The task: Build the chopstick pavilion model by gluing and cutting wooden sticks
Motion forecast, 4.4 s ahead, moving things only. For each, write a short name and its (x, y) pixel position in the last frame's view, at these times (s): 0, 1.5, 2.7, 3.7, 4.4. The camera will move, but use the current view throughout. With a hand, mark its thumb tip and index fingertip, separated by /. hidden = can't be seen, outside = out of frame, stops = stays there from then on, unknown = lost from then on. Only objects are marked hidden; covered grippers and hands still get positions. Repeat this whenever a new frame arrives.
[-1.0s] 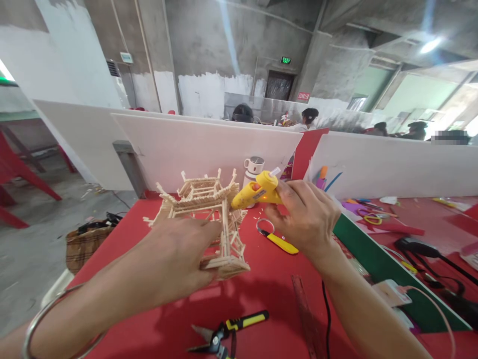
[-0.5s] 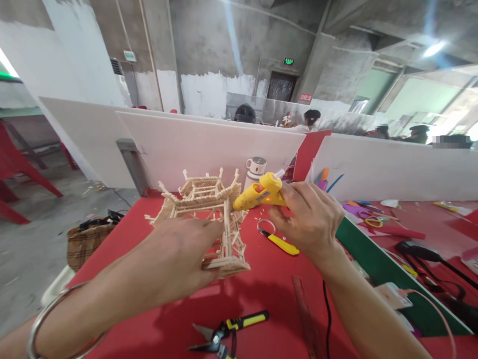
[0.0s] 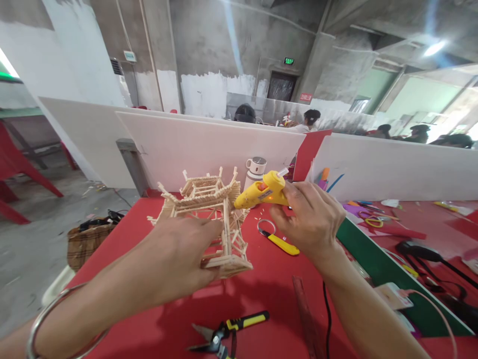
wooden chopstick pavilion model: (208, 216) (210, 216) (212, 209) (214, 205) (209, 203)
yellow hot glue gun: (264, 191) (262, 193) (314, 235) (298, 228) (300, 234)
left hand: (239, 266)/(207, 254) (239, 263)/(212, 250) (219, 250)/(220, 243) (227, 240)/(226, 235) (225, 240)/(227, 238)
right hand: (285, 200)/(278, 186) (283, 201)/(276, 187) (314, 238)/(316, 243) (299, 233)/(303, 231) (254, 229)/(251, 222)

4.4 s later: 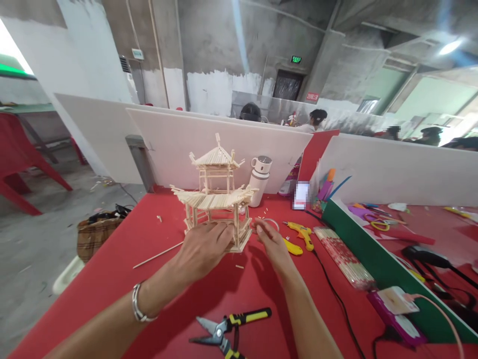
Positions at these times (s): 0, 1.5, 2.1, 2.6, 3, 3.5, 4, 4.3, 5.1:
wooden chopstick pavilion model: (216, 199) (222, 195) (224, 195) (222, 198) (220, 199) (222, 192) (237, 192) (234, 193) (221, 185)
yellow hot glue gun: (302, 232) (302, 232) (302, 232) (302, 232) (302, 232) (302, 232) (301, 231) (320, 226) (261, 207)
left hand: (231, 236)/(233, 234) (214, 256)/(210, 225) (212, 222)/(212, 222) (210, 229)/(203, 230) (208, 232)/(201, 234) (215, 225)/(204, 227) (230, 222)/(221, 227) (229, 221)/(222, 223) (229, 220)/(224, 223)
right hand: (258, 227)/(255, 220) (246, 237)/(254, 231) (233, 253)/(244, 238) (227, 270)/(233, 248) (227, 271)/(231, 251) (268, 258)/(285, 232) (302, 238)/(306, 241) (315, 232)/(317, 236) (259, 218)/(276, 213)

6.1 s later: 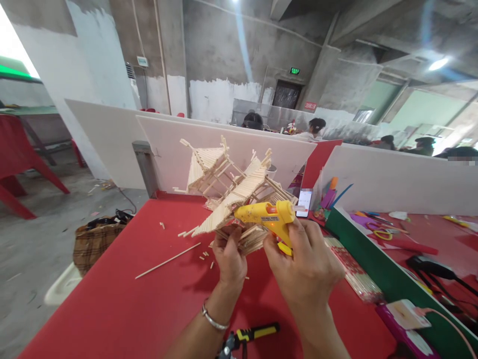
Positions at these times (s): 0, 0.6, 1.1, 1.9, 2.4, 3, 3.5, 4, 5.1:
wooden chopstick pavilion model: (233, 191) (234, 192) (235, 192) (235, 191) (235, 192) (236, 195) (224, 196) (200, 197) (179, 202)
yellow hot glue gun: (270, 216) (271, 216) (271, 215) (270, 218) (266, 223) (304, 221) (317, 241) (314, 242) (315, 245)
left hand: (241, 229)/(233, 234) (241, 229)/(233, 232) (241, 229)/(233, 232) (243, 227)/(234, 226) (240, 226)/(232, 228) (238, 228)/(231, 231) (233, 229)/(220, 231) (213, 234)/(200, 233) (181, 237)/(174, 243)
right hand: (279, 229)/(284, 223) (280, 228)/(284, 224) (282, 227)/(284, 224) (279, 228)/(283, 217) (279, 232)/(281, 225) (294, 235)/(305, 229) (308, 245)/(313, 250) (316, 252)/(320, 252) (199, 234)/(197, 225)

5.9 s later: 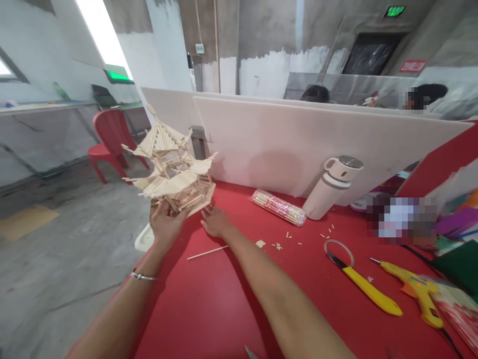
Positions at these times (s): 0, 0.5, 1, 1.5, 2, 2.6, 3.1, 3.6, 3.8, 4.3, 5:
wooden chopstick pavilion model: (172, 172) (215, 184) (214, 187) (218, 188) stops
left hand: (187, 206)/(179, 206) (215, 218)/(212, 219) (219, 225)/(215, 218) (243, 252)/(228, 271) (254, 256)/(252, 253) (251, 251)/(244, 265) (247, 254)/(237, 274) (261, 268)/(258, 267) (257, 266)/(256, 269) (254, 266)/(253, 272) (255, 268)/(258, 271)
right hand: (201, 220)/(201, 211) (245, 235)/(239, 227) (252, 234)/(244, 234) (306, 273)/(300, 269) (311, 272)/(305, 269) (309, 272)/(302, 268) (337, 333)/(325, 315) (286, 281)/(279, 278) (265, 265)/(263, 261) (295, 273)/(295, 282) (350, 322)/(351, 329)

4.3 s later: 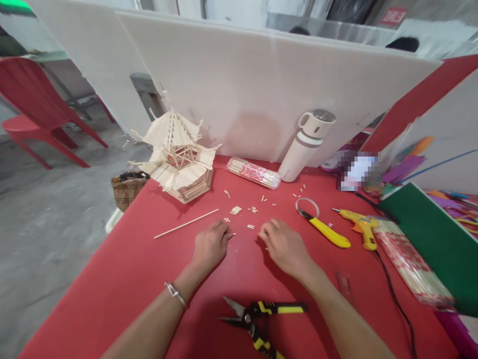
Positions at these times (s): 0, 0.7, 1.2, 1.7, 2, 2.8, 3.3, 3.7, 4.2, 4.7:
black and yellow snips: (252, 317) (252, 317) (252, 317) (257, 305) (263, 274) (262, 267) (252, 264) (253, 264) (253, 268) (259, 273)
small cut wooden stick pieces: (242, 211) (242, 211) (242, 211) (258, 211) (256, 197) (259, 205) stops
left hand: (228, 233)/(228, 238) (228, 234)/(232, 237) (239, 240)/(235, 228) (273, 243)/(260, 209) (280, 219)/(274, 200) (248, 197)/(243, 192) (238, 189)/(234, 192) (224, 202)/(228, 200) (194, 218)/(194, 216) (232, 193)/(231, 186)
right hand: (265, 233)/(266, 240) (309, 262)/(310, 267) outside/(265, 299) (285, 349)/(268, 296) (287, 302)/(273, 265) (283, 292)/(270, 257) (259, 282)/(256, 252) (265, 275)/(260, 258) (259, 267)/(251, 258) (260, 184)/(265, 172)

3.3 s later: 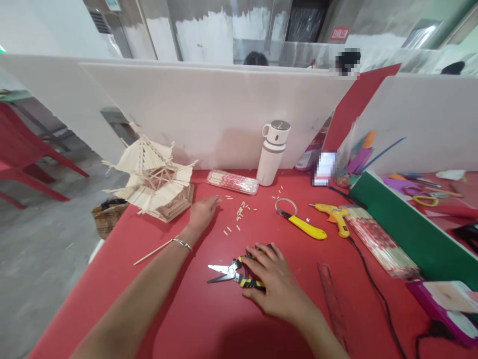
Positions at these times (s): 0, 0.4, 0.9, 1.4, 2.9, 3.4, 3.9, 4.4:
red-printed plastic pack of chopsticks: (233, 182) (233, 182) (233, 182) (226, 183) (231, 231) (222, 222) (218, 251) (175, 348)
left hand: (219, 201)/(217, 205) (204, 216)/(209, 213) (178, 237)/(178, 235) (212, 206)/(211, 200) (225, 198)/(239, 198) (208, 188)/(225, 195) (200, 217)/(210, 221) (160, 353)/outside
right hand: (243, 289)/(239, 260) (247, 281)/(241, 265) (239, 274)/(232, 266) (240, 193)/(244, 181) (282, 235)/(274, 237) (256, 297)/(256, 272) (250, 321)/(253, 275) (232, 355)/(219, 351)

